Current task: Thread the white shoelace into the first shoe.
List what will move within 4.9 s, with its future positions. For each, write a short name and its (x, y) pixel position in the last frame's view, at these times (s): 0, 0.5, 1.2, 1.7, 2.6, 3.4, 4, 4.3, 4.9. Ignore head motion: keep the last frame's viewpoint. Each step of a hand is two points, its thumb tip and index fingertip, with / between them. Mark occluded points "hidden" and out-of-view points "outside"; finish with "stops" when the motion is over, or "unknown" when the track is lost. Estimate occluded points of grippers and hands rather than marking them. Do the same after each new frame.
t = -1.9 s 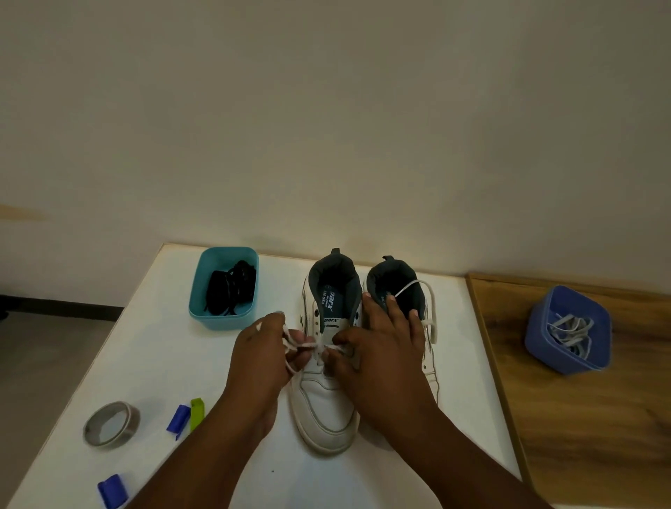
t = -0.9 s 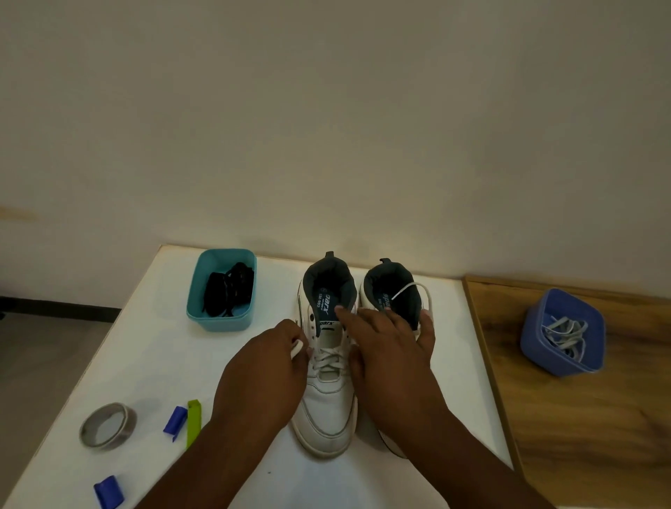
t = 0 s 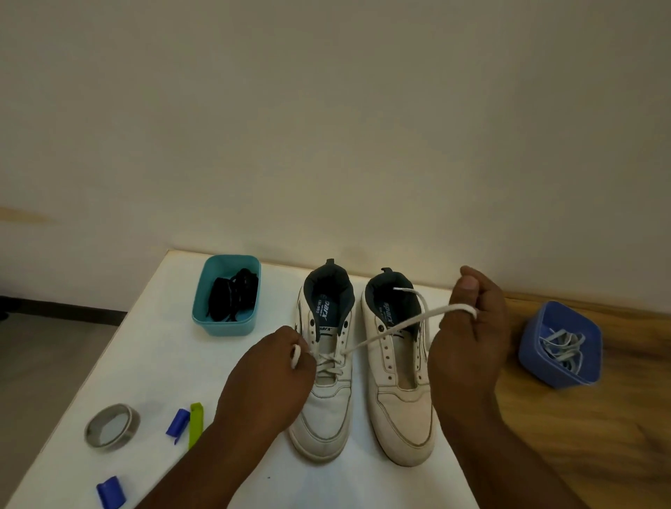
white shoelace: (338, 357) (358, 363) (359, 373) (329, 395) (328, 365) (322, 359) (314, 356) stops
left hand: (306, 345)/(305, 352) (319, 315)/(330, 342) (346, 383)/(328, 399) (312, 319)/(331, 344) (282, 349)/(284, 338) (314, 348)/(311, 353) (306, 335)/(306, 335) (299, 339)/(296, 339) (301, 336)/(293, 329)
right hand: (474, 283)/(460, 272) (338, 335)/(337, 333) (460, 287)/(431, 282) (322, 407)/(307, 399) (390, 302)/(376, 310) (333, 341)/(327, 344) (324, 341)/(316, 349) (315, 350)/(314, 337) (330, 341)/(321, 339)

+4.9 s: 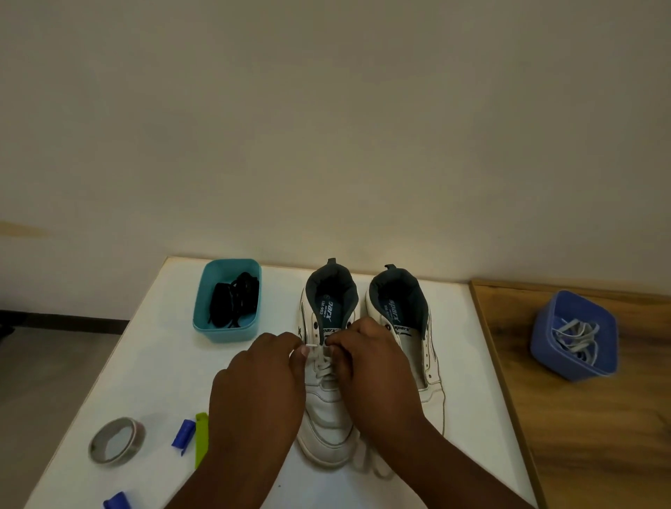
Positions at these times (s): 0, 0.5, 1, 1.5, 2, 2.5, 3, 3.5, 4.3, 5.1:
white shoelace: (320, 357) (317, 355) (328, 355) (309, 355) (309, 355) (330, 357) (320, 357) (332, 358) (332, 365) (333, 369)
left hand: (305, 343)/(298, 335) (294, 351)/(289, 347) (316, 341)/(312, 340) (245, 297)/(261, 307) (215, 303)/(227, 305) (314, 338)/(311, 347) (298, 358)/(298, 341) (325, 351)/(314, 388) (256, 342)/(265, 333) (322, 343)/(327, 348)
right hand: (336, 345)/(326, 344) (317, 355)/(329, 337) (323, 354)/(331, 340) (321, 362)/(333, 338) (318, 360)/(331, 332) (319, 362)/(333, 334) (317, 363)/(334, 332) (316, 373)/(327, 336) (434, 290)/(421, 288) (348, 353)/(342, 309)

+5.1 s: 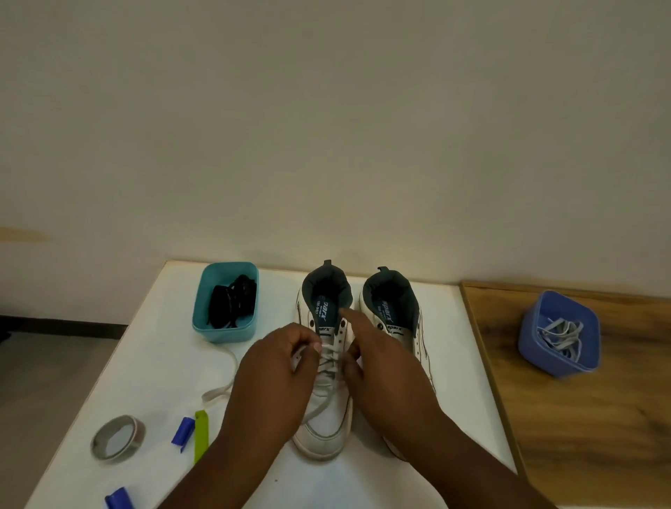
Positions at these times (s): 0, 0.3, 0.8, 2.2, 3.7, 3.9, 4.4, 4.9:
white shoelace: (327, 365) (334, 367) (341, 364) (336, 357) (333, 351) (332, 353) (315, 363) (327, 354)
left hand: (316, 340)/(321, 344) (324, 334)/(326, 326) (328, 345)/(335, 341) (360, 362)/(332, 322) (335, 356)/(305, 303) (321, 350)/(301, 325) (290, 315)/(293, 293) (305, 319)/(299, 314)
right hand: (342, 349)/(335, 307) (342, 342)/(330, 310) (353, 345)/(341, 331) (360, 337)/(358, 310) (405, 311)/(408, 313) (418, 323)/(433, 306) (322, 364)/(321, 375) (336, 346)/(322, 340)

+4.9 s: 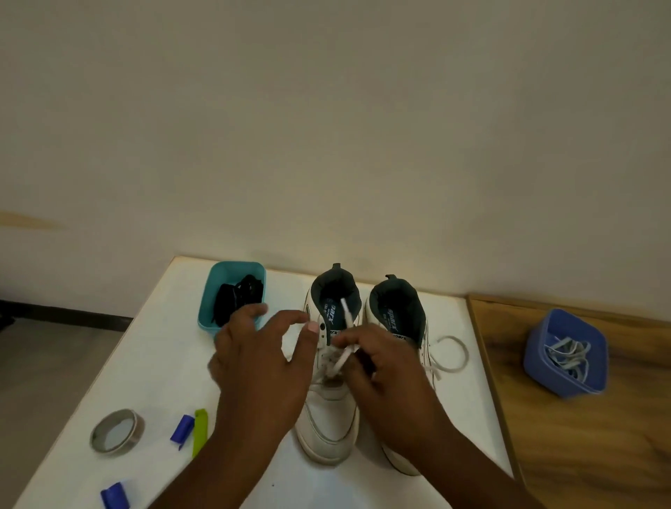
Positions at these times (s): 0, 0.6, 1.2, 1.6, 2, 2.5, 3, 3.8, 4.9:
white shoelace: (334, 361) (338, 362) (340, 359) (341, 372) (346, 375) (344, 360) (346, 360) (362, 351) (354, 365)
white sneaker with partial lacing: (331, 367) (331, 367) (337, 368) (338, 380) stops
left hand: (315, 324)/(308, 319) (321, 328)/(321, 312) (333, 343)/(332, 334) (336, 350)/(340, 344) (347, 343)/(349, 340) (354, 355)/(348, 334) (361, 370)/(342, 335) (361, 370)/(342, 334) (353, 376)/(340, 324)
right hand: (345, 353)/(331, 346) (362, 335)/(368, 331) (349, 337)/(350, 357) (355, 351)/(350, 362) (361, 345)/(356, 353) (375, 344)/(375, 356) (388, 327)/(394, 297) (523, 289)/(526, 271) (368, 370)/(374, 354)

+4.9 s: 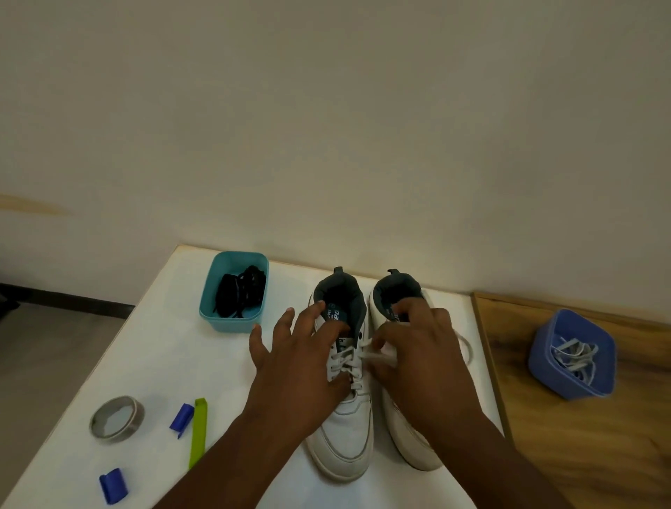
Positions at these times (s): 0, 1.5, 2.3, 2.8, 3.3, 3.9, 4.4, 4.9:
white shoelace: (353, 359) (371, 336) (344, 381) (339, 378) (336, 373) (335, 359) (340, 359) (343, 360)
left hand: (352, 370)/(341, 317) (390, 359)/(384, 399) (329, 346)/(321, 332) (315, 351)/(322, 320) (327, 343)/(322, 336) (283, 316)/(289, 313) (293, 295)/(291, 328) (328, 333)/(300, 336)
right hand: (368, 364)/(374, 349) (375, 312)/(358, 306) (354, 337)/(356, 340) (348, 348)/(345, 354) (339, 346)/(330, 345) (317, 367)/(333, 335) (312, 377)/(333, 337) (317, 376)/(332, 336)

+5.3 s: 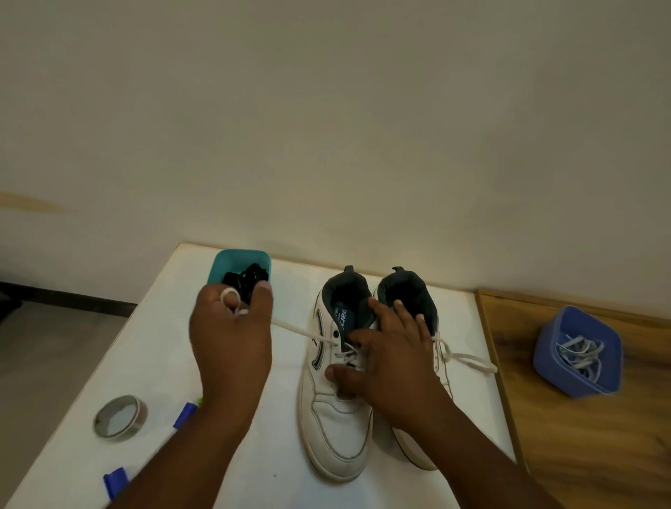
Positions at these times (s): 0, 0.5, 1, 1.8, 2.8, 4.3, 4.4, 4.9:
white shoelace: (327, 341) (353, 359) (341, 366) (349, 362) (388, 391) (363, 389) (362, 388) (344, 379)
left hand: (258, 280)/(244, 300) (353, 344)/(316, 366) (320, 334)/(309, 362) (324, 342)/(315, 315) (357, 391)/(372, 384) (354, 357)/(363, 387) (353, 357)/(362, 388) (323, 333)/(321, 329)
right hand: (325, 369)/(338, 335) (340, 363)/(339, 341) (329, 358)/(337, 320) (425, 300)/(426, 301) (428, 291)/(440, 278) (355, 331)/(346, 350) (355, 332)/(345, 351) (355, 334)/(352, 334)

